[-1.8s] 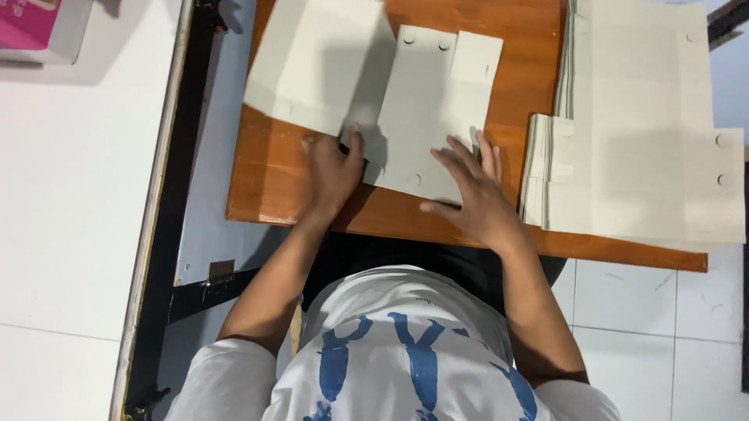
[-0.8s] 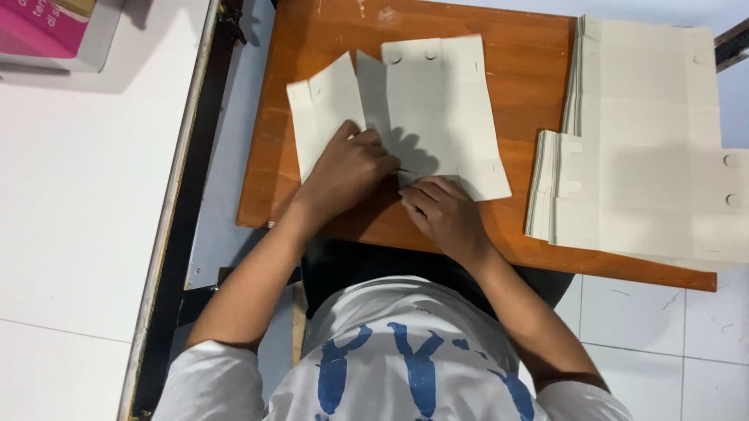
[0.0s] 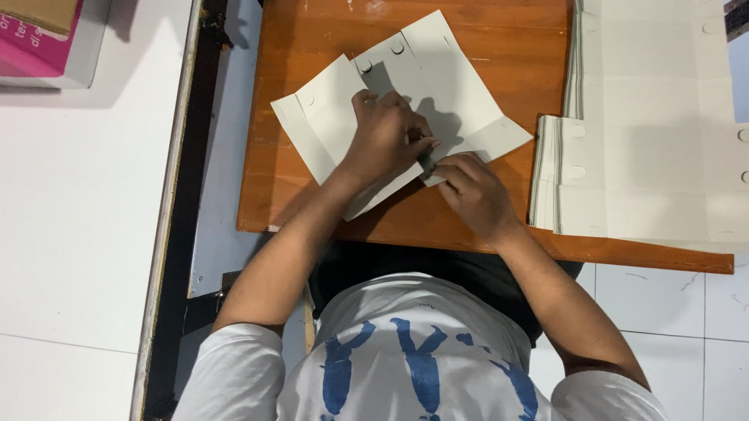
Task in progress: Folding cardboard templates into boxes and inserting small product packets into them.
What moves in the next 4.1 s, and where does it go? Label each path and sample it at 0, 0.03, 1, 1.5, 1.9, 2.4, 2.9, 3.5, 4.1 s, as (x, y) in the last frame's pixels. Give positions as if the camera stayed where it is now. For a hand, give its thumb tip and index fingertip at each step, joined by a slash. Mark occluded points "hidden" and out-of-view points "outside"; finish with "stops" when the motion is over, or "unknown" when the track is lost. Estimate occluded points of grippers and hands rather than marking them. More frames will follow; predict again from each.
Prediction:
cardboard box template with green printed exterior: (404, 115) (403, 115) (403, 118) (396, 117) (397, 120) (421, 114) (412, 117) (409, 111) (409, 118)
left hand: (430, 143)/(425, 141) (433, 142)/(426, 141) (439, 167)/(427, 171) (425, 197)/(419, 184) (395, 172)/(404, 166) (416, 192)/(457, 177) (446, 174)/(457, 168) (416, 155)/(428, 154) (422, 178)/(430, 177)
right hand: (439, 174)/(433, 174) (440, 174)/(436, 174) (432, 162)/(431, 176) (423, 176)/(429, 168) (484, 218)/(477, 172) (492, 161)/(499, 144) (476, 190)/(468, 154) (458, 186)/(460, 191) (457, 181)/(455, 200)

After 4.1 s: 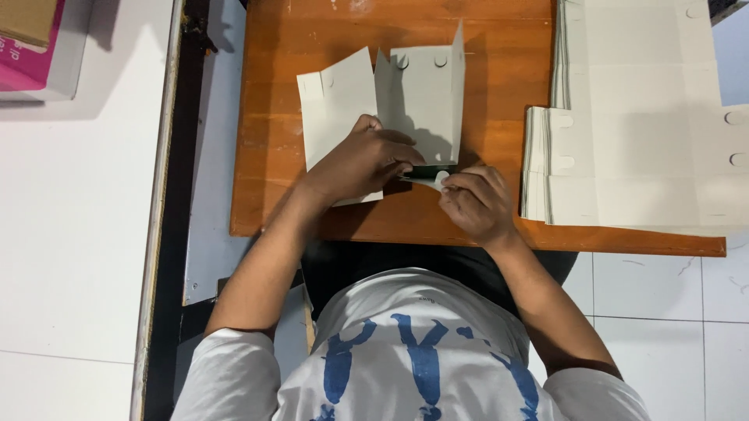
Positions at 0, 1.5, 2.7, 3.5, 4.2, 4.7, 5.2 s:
cardboard box template with green printed exterior: (396, 115) (380, 136) (397, 118) (373, 109) (385, 109) (386, 117) (380, 120)
left hand: (411, 174)/(419, 173) (417, 205)/(423, 197) (352, 127)/(347, 101) (378, 153)/(393, 131) (381, 160)/(389, 148) (382, 157)/(388, 151) (390, 162)/(395, 155)
right hand: (446, 176)/(446, 195) (453, 173)/(466, 115) (418, 151)/(415, 143) (402, 184)/(398, 175) (397, 153)/(408, 172) (400, 156)/(404, 173) (409, 147)/(410, 166)

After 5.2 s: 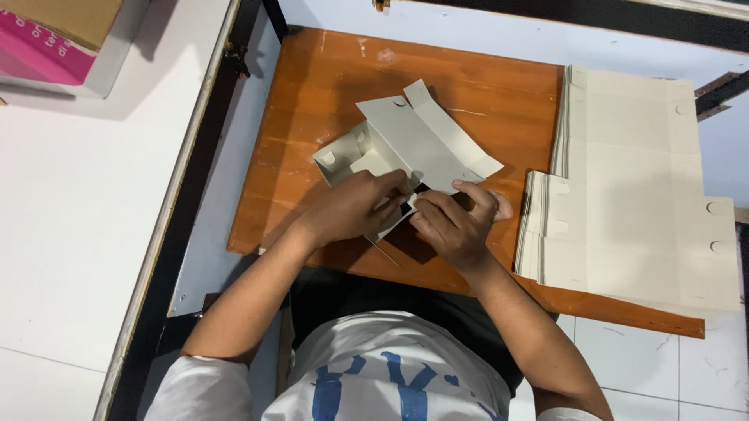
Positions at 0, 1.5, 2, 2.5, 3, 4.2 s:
cardboard box template with green printed exterior: (398, 164) (386, 177) (393, 186) (395, 186) (401, 186) (395, 188)
left hand: (401, 204)/(407, 197) (327, 234)/(323, 233) (339, 263)/(335, 257) (335, 241)/(323, 241) (365, 228)/(363, 232) (368, 265)/(358, 249)
right hand: (421, 192)/(420, 211) (391, 245)/(396, 251) (380, 241)/(386, 245) (380, 258)/(383, 257) (380, 242)/(385, 251) (371, 247)/(371, 246)

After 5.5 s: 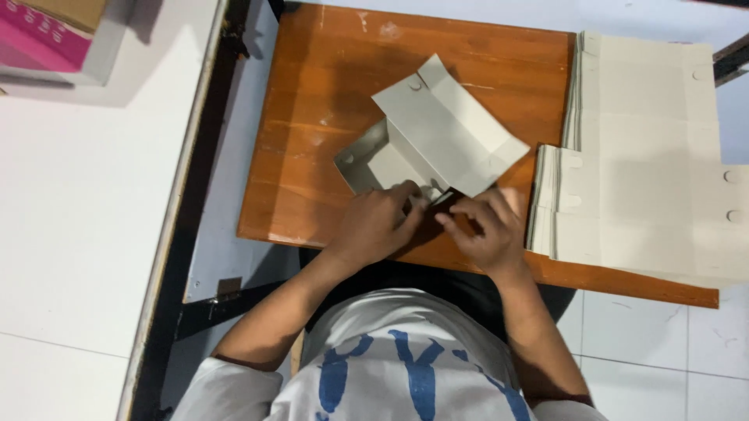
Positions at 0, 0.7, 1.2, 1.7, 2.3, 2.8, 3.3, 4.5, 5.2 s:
cardboard box template with green printed exterior: (415, 146) (423, 148) (442, 156) (421, 142) (425, 156) (429, 153) (414, 171) (469, 179) (479, 172)
left hand: (422, 203)/(420, 197) (430, 219)/(434, 203) (449, 237)/(458, 214) (472, 188)/(466, 181) (457, 202)/(463, 197) (454, 209)/(456, 202) (459, 221)/(471, 201) (418, 238)/(469, 222) (443, 207)/(476, 199)
right hand: (439, 214)/(453, 206) (473, 210)/(487, 180) (509, 185)/(519, 165) (469, 202)/(476, 169) (464, 213)/(475, 218) (453, 216)/(460, 221) (448, 211)/(475, 204) (453, 220)/(461, 218) (445, 221)/(469, 222)

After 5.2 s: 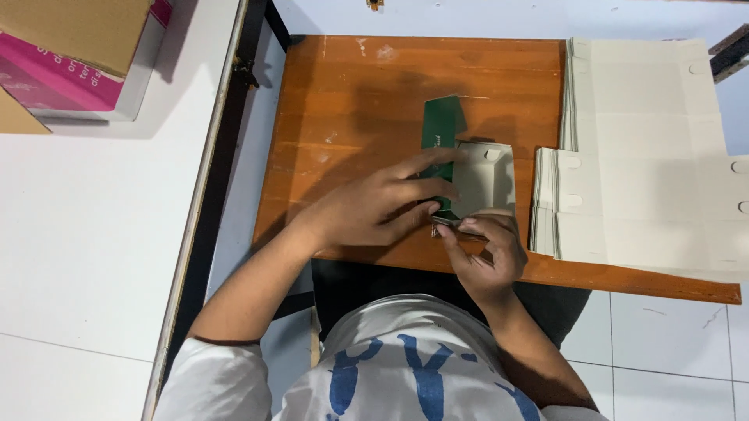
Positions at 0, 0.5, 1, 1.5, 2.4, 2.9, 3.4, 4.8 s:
cardboard box template with green printed exterior: (466, 175) (458, 171) (457, 166) (443, 138) (429, 146) (424, 174) (429, 176) outside
left hand: (431, 210)/(461, 200) (436, 213)/(441, 203) (433, 237)/(440, 216) (409, 170)/(418, 135) (373, 139)/(376, 120) (359, 197)/(385, 159) (395, 202)/(403, 170) (405, 93)/(409, 84)
right hand: (440, 224)/(462, 224) (444, 216)/(439, 231) (427, 216)/(446, 229) (407, 201)/(408, 177) (483, 138)/(490, 143) (502, 189)/(488, 176) (452, 212)/(451, 174) outside

